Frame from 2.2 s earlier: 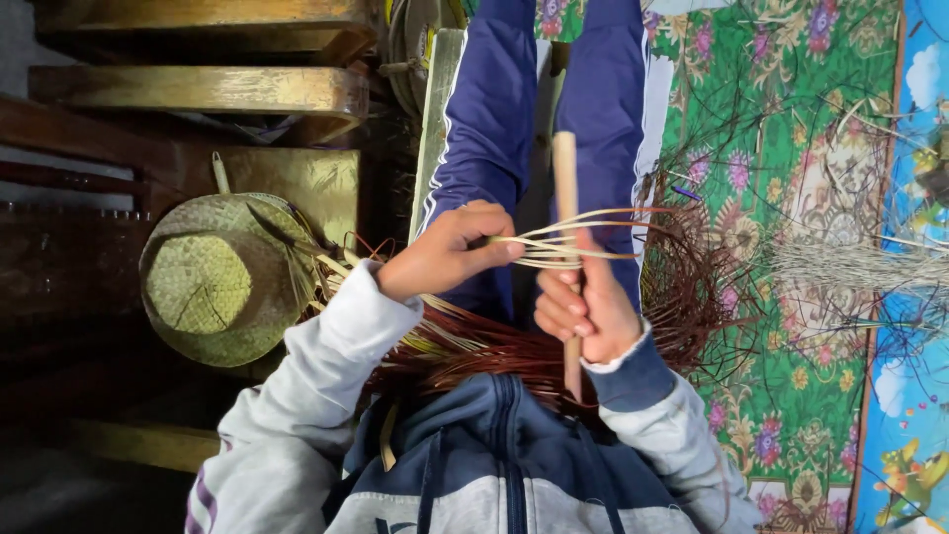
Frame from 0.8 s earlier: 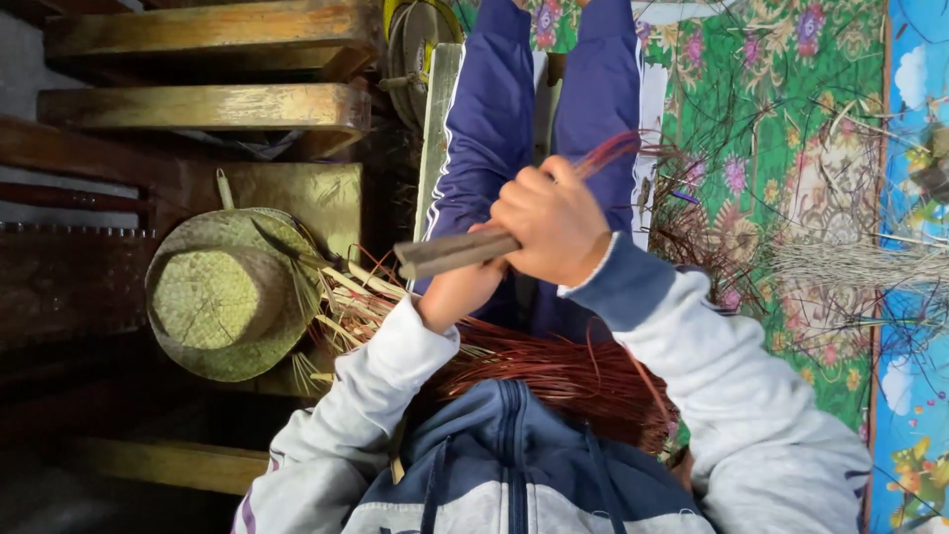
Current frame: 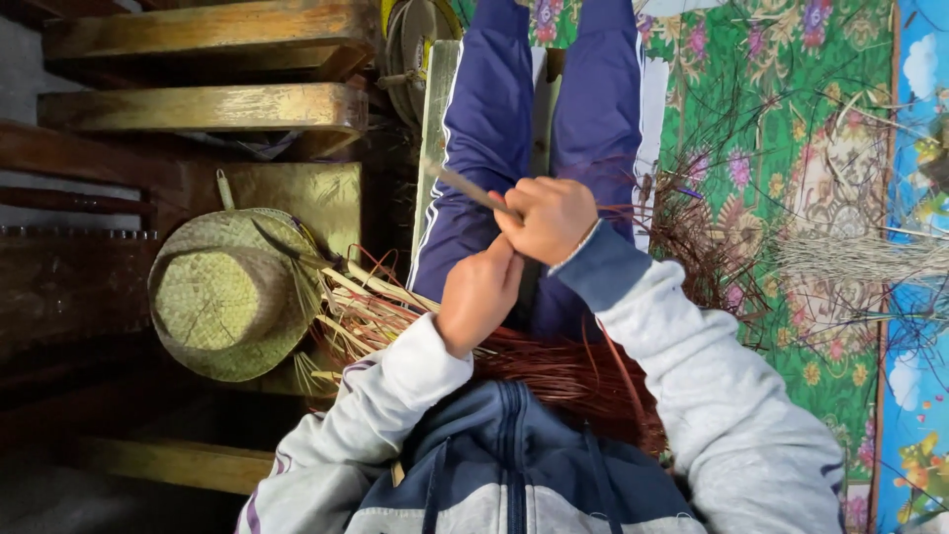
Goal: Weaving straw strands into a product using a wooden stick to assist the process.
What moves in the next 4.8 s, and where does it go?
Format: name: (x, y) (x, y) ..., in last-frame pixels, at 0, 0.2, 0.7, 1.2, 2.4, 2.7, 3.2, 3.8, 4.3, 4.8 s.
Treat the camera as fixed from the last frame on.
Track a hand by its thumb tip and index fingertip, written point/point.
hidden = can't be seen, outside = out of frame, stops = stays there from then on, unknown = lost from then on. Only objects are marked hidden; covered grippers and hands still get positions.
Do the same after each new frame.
flat wooden stick: (492, 203) (561, 123) (599, 111) (603, 111) (520, 170) (527, 163) (495, 214) (575, 154) (531, 168) (512, 215)
small bunch of red and cream straw strands: (531, 230) (553, 223) (548, 212) (551, 210) (528, 239) (534, 242) (524, 254) (547, 238) (535, 262) (534, 256)
left hand: (517, 256)/(508, 267) (529, 279)/(520, 283) (521, 265)/(517, 275) (523, 267)/(520, 279) (517, 262)/(519, 278) (513, 272)/(519, 291) (516, 277)/(521, 286) (511, 264)/(546, 296) (529, 270)/(513, 274) (530, 281)/(524, 284)
right hand: (495, 205)/(524, 217) (537, 135)/(569, 154) (567, 120)/(572, 161) (572, 122)/(575, 163) (509, 183)/(535, 191) (516, 180)/(555, 199) (493, 230)/(521, 244) (547, 163)/(587, 192) (528, 211)/(552, 217) (514, 221)/(542, 237)

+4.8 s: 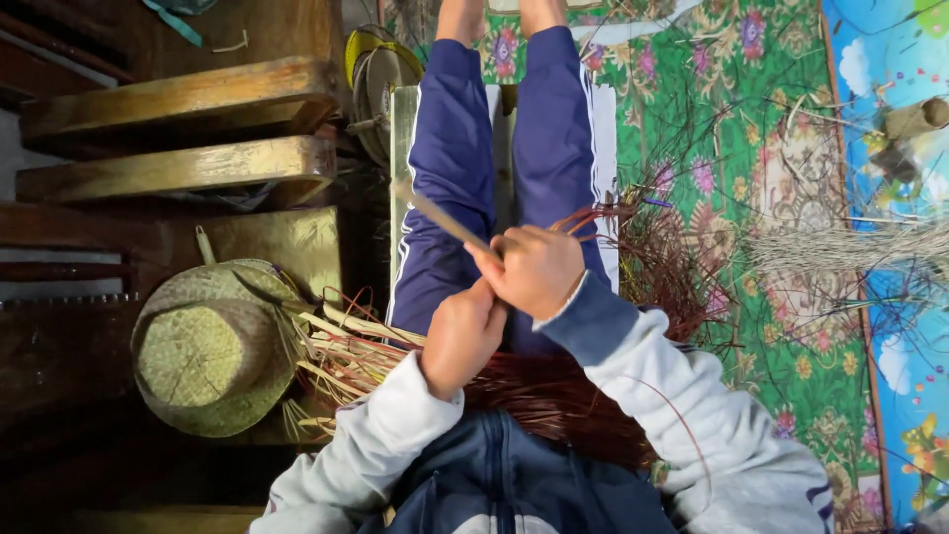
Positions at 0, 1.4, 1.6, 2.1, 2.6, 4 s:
flat wooden stick: (474, 242) (514, 171) (543, 140) (496, 232) (555, 138) (520, 202)
small bunch of red and cream straw strands: (501, 279) (519, 256) (519, 235) (494, 270) (523, 237) (501, 275)
left hand: (501, 303)/(495, 306) (509, 309)/(509, 324) (484, 291)/(499, 305) (475, 283)/(471, 291) (496, 302)/(508, 319) (483, 292)/(476, 293)
right hand: (476, 248)/(506, 260) (501, 185)/(535, 199) (516, 159)/(543, 172) (463, 243)/(486, 254) (528, 149)/(557, 175) (501, 228)/(536, 245)

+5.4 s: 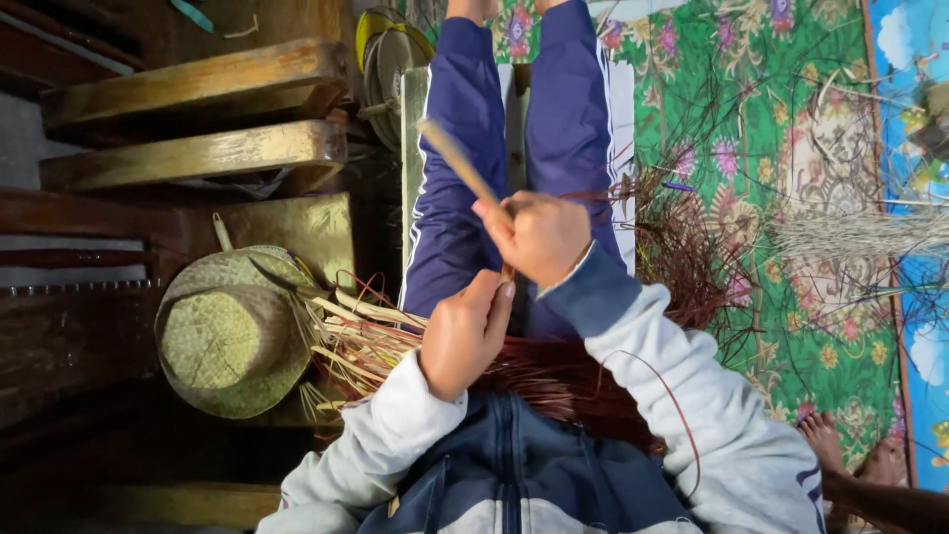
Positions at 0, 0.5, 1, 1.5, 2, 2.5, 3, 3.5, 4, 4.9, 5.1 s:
flat wooden stick: (486, 196) (581, 147) (553, 182) (637, 156) (502, 208) (622, 182) (583, 170) (617, 168) (492, 220) (508, 198) (509, 190)
small bunch of red and cream straw strands: (507, 273) (497, 255) (506, 255) (528, 262) (502, 282) (495, 249) (517, 243) (532, 265) (495, 282) (507, 256) (511, 253)
left hand: (508, 289)/(504, 297) (479, 273)/(493, 288) (498, 263)/(512, 277) (503, 299)/(490, 300) (500, 298)/(491, 305) (480, 264)/(493, 273) (504, 261)/(523, 274) (499, 286)/(492, 286) (491, 298)/(484, 303) (510, 272)/(512, 257) (510, 267)/(507, 274)
right hand: (484, 208)/(514, 224) (535, 169)/(530, 173) (508, 190)/(525, 204) (566, 159)/(538, 186) (494, 218)/(526, 239) (556, 192)/(532, 211) (535, 169)/(555, 177) (560, 190)/(556, 211) (482, 232)/(511, 243) (493, 216)/(531, 239) (496, 203)/(528, 224)

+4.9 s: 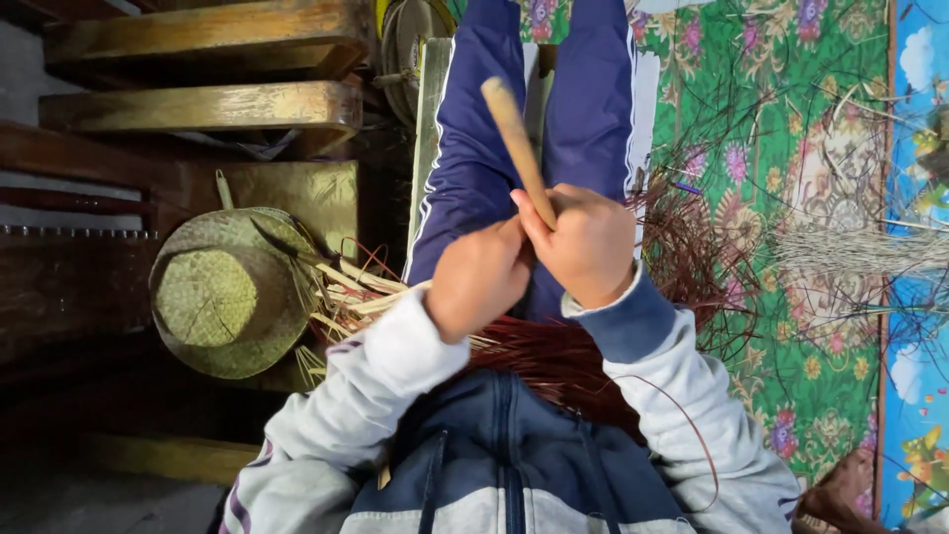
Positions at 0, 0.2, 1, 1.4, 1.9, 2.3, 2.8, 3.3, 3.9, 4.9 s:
flat wooden stick: (531, 178) (532, 171) (515, 185) (534, 161) (604, 181) (556, 219) (630, 132) (523, 213) (588, 167) (555, 172)
small bunch of red and cream straw strands: (522, 237) (527, 235) (510, 260) (526, 256) (500, 232) (507, 248) (548, 246) (515, 273) (499, 253) (529, 273)
left hand: (523, 254)/(526, 240) (525, 248)/(520, 255) (503, 268)/(497, 273) (524, 280)/(510, 283) (490, 235)/(492, 248) (510, 237)/(506, 257) (528, 270)/(533, 288) (512, 286)/(509, 281) (487, 268)/(480, 241) (523, 300)/(505, 309)
right hand: (514, 195)/(549, 222) (517, 183)/(547, 207) (500, 207)/(533, 216) (514, 180)/(549, 193) (547, 194)/(525, 209) (504, 204)/(522, 214) (595, 137)/(607, 160) (508, 233)/(538, 261) (556, 189)/(589, 228) (525, 190)/(560, 217)

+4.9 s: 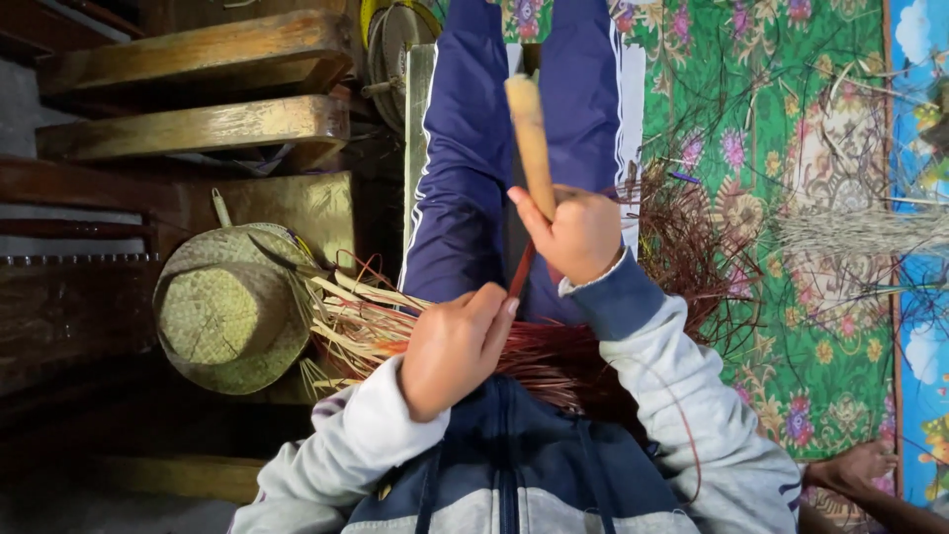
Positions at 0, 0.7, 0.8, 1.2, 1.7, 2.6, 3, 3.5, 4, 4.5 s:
flat wooden stick: (538, 175) (493, 209) (518, 179) (686, 172) (588, 235) (614, 220) (599, 222) (585, 231) (507, 258) (538, 220)
small bunch of red and cream straw strands: (519, 277) (501, 280) (513, 278) (484, 236) (491, 246) (502, 252) (512, 275) (510, 271) (493, 269) (512, 265)
left hand: (513, 305)/(497, 315) (497, 296)/(490, 301) (509, 300)/(497, 310) (465, 254)/(479, 273) (474, 258)/(490, 287) (484, 268)/(498, 292) (497, 277)/(501, 300) (506, 291)/(505, 290) (500, 272)/(500, 278) (502, 289)/(497, 291)
right hand: (510, 194)/(547, 220) (483, 227)/(513, 241) (501, 205)/(534, 218) (634, 167)/(600, 181) (519, 262)/(520, 247) (567, 238)/(552, 257) (559, 240)/(527, 250) (606, 246)/(529, 238) (521, 287)/(510, 277) (546, 246)/(531, 223)

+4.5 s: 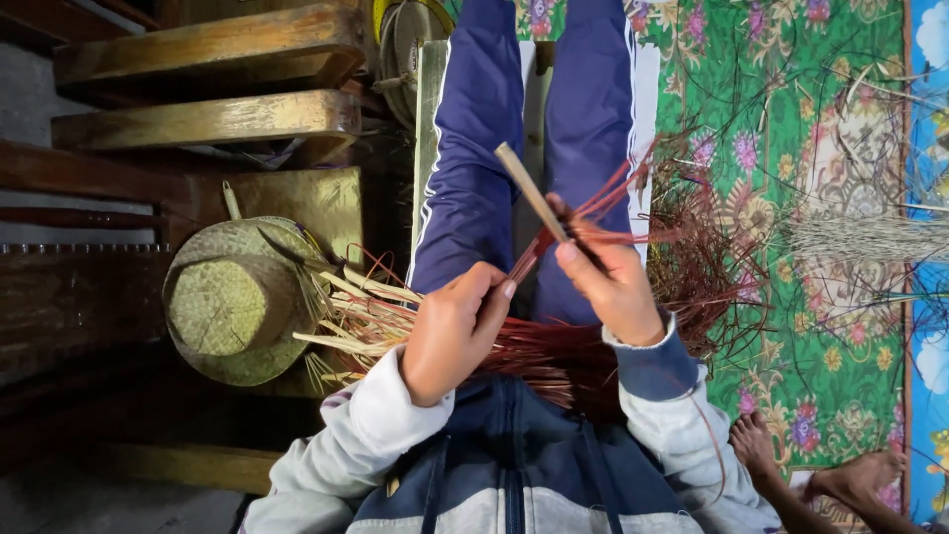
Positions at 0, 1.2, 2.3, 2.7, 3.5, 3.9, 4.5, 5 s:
flat wooden stick: (552, 220) (562, 224) (517, 286) (520, 265) (520, 269) (525, 262) (652, 207) (502, 275)
small bunch of red and cream straw strands: (523, 264) (532, 273) (519, 269) (512, 284) (512, 272) (514, 266) (519, 285) (508, 286)
left hand: (513, 287)/(508, 289) (516, 298)/(512, 302) (519, 284)/(523, 284) (505, 301)/(505, 310) (522, 281)/(519, 281) (516, 273)/(514, 281) (495, 317)/(491, 326) (509, 292)/(508, 297)
right hand: (559, 246)/(544, 223) (564, 253)/(568, 211) (535, 326)/(521, 288) (536, 302)/(524, 267) (532, 301)/(521, 273) (534, 294)/(525, 260) (635, 221)/(610, 207) (522, 311)/(510, 269)

